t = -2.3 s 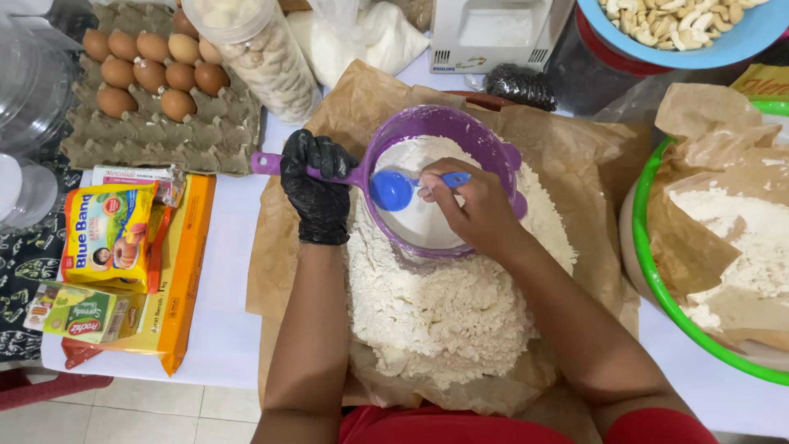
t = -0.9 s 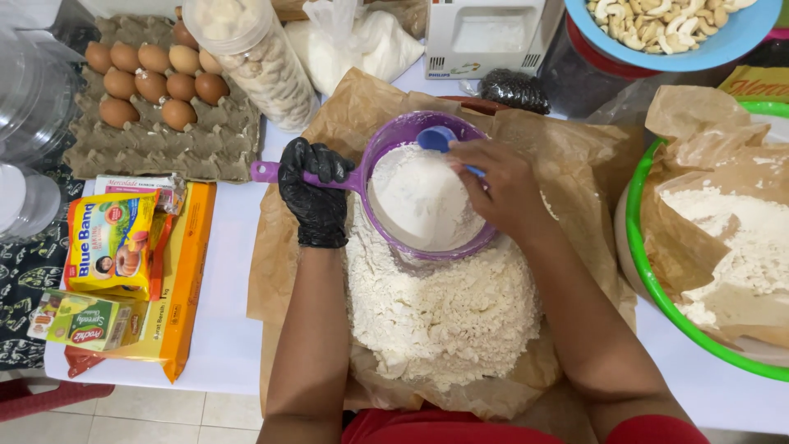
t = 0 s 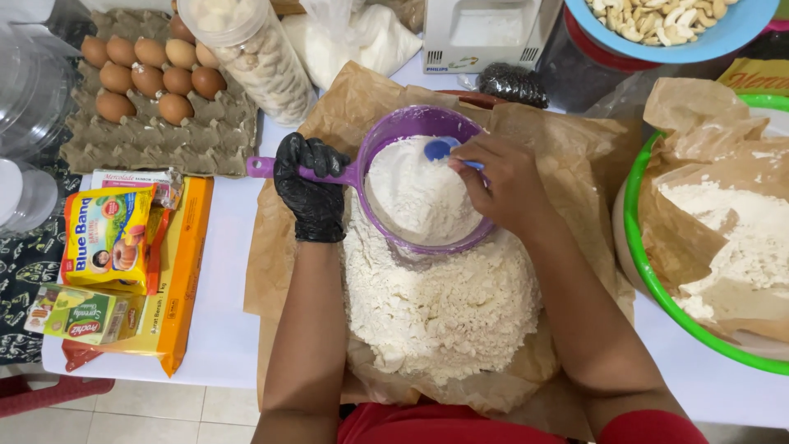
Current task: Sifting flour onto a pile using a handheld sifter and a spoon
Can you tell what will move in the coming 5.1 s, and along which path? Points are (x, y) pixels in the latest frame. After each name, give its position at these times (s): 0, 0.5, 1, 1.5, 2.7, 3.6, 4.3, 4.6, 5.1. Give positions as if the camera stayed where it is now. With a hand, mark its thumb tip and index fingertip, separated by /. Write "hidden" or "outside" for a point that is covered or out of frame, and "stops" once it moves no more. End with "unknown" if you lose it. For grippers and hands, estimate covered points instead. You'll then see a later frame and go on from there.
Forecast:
blue plastic spoon: (454, 157) (441, 188) (432, 199) (426, 201) (425, 203) (418, 213) (436, 182) (443, 173) (443, 181)
right hand: (450, 160)/(451, 161) (458, 163)/(452, 179) (439, 180)/(440, 193) (431, 180)/(431, 195) (430, 194)/(427, 200) (417, 206)/(417, 214) (445, 167)/(442, 179) (446, 165)/(447, 176) (454, 158)/(454, 167)

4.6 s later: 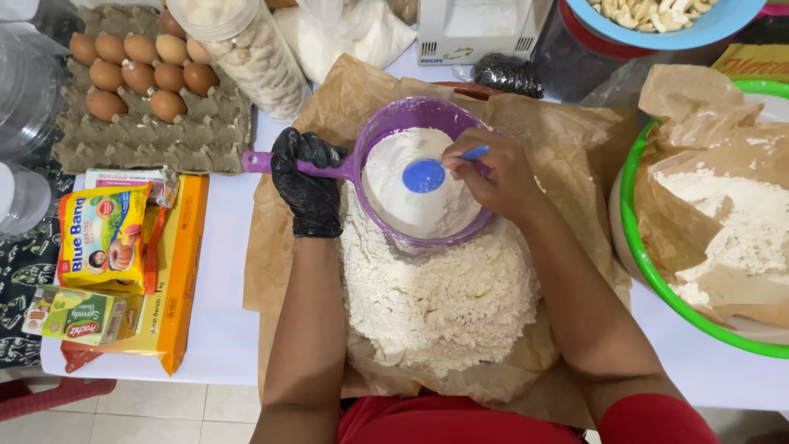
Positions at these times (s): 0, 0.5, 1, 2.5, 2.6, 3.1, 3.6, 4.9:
blue plastic spoon: (441, 166) (442, 174) (445, 157) (432, 168) (430, 181) (413, 185) (431, 189) (416, 165)
right hand: (444, 158)/(445, 169) (451, 151)/(452, 160) (458, 137)/(456, 151) (439, 168)/(435, 172) (440, 161)/(437, 173) (422, 169)/(418, 178) (433, 171)/(431, 184) (421, 150)/(419, 156)

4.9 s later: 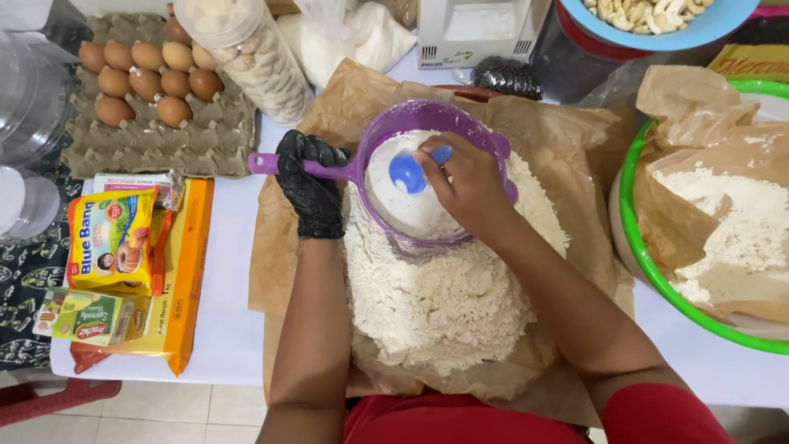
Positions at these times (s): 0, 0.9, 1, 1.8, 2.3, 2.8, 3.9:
blue plastic spoon: (418, 165) (427, 181) (434, 166) (438, 172) (457, 163) (468, 186) (437, 136)
right hand: (423, 151)/(421, 157) (435, 163)/(432, 170) (441, 151)/(440, 150) (445, 156)/(445, 167) (472, 146)/(467, 157) (472, 168)/(471, 173) (447, 147)/(439, 151)

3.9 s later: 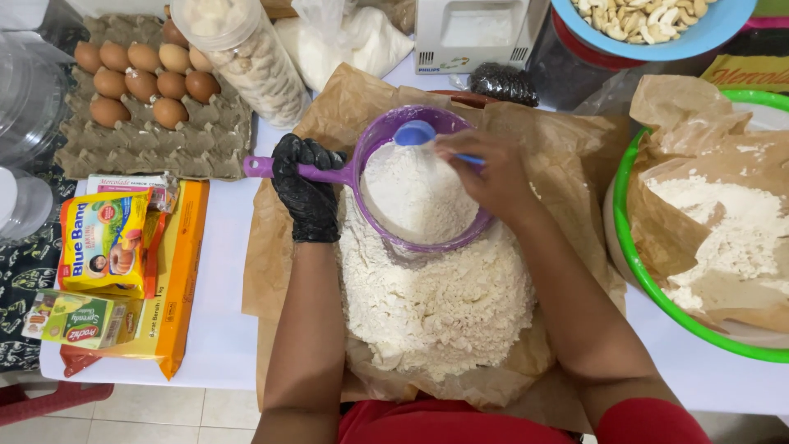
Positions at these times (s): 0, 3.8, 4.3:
blue plastic spoon: (434, 142) (450, 172) (450, 172)
crumpled brown baking paper with unsifted flour: (711, 212) (752, 238) (737, 218)
left hand: (282, 152)/(304, 158) (660, 179)/(664, 203) (704, 251)/(695, 265)

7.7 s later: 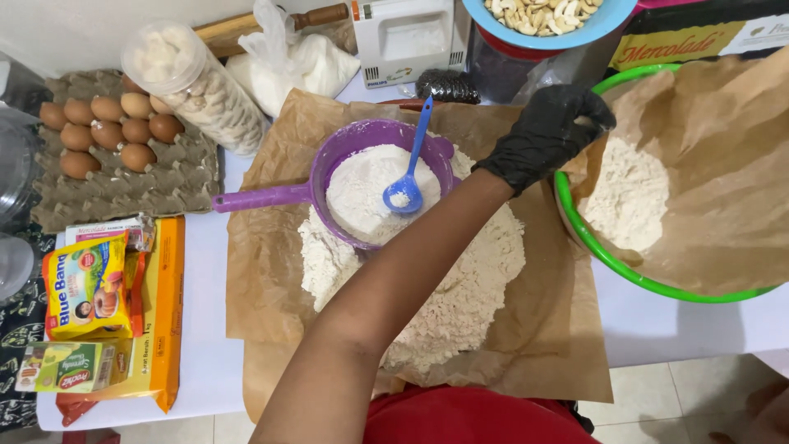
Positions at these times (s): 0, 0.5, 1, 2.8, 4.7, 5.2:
blue plastic spoon: (411, 170) (411, 170) (411, 170) (712, 151) (582, 54) (381, 163)
crumpled brown baking paper with unsifted flour: (690, 179) (679, 187) (648, 182) stops
left hand: (604, 119)/(611, 110) (625, 104)/(636, 103) (547, 159)/(562, 134) (265, 187)/(251, 183) (265, 190)/(251, 182) (257, 194)/(245, 183)

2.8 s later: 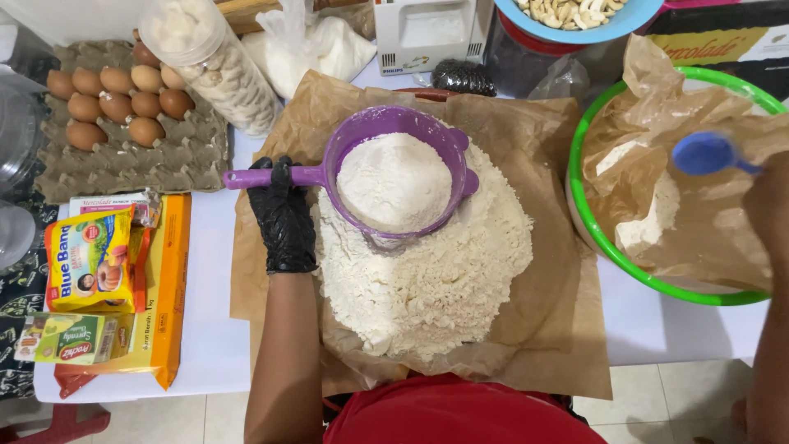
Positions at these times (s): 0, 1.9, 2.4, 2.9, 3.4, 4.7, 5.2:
blue plastic spoon: (724, 158) (611, 50) (401, 149) (554, 190) (671, 223) hidden (441, 155)
right hand: (761, 181)/(758, 186) (625, 36)/(646, 42) (444, 166)/(429, 158) unknown

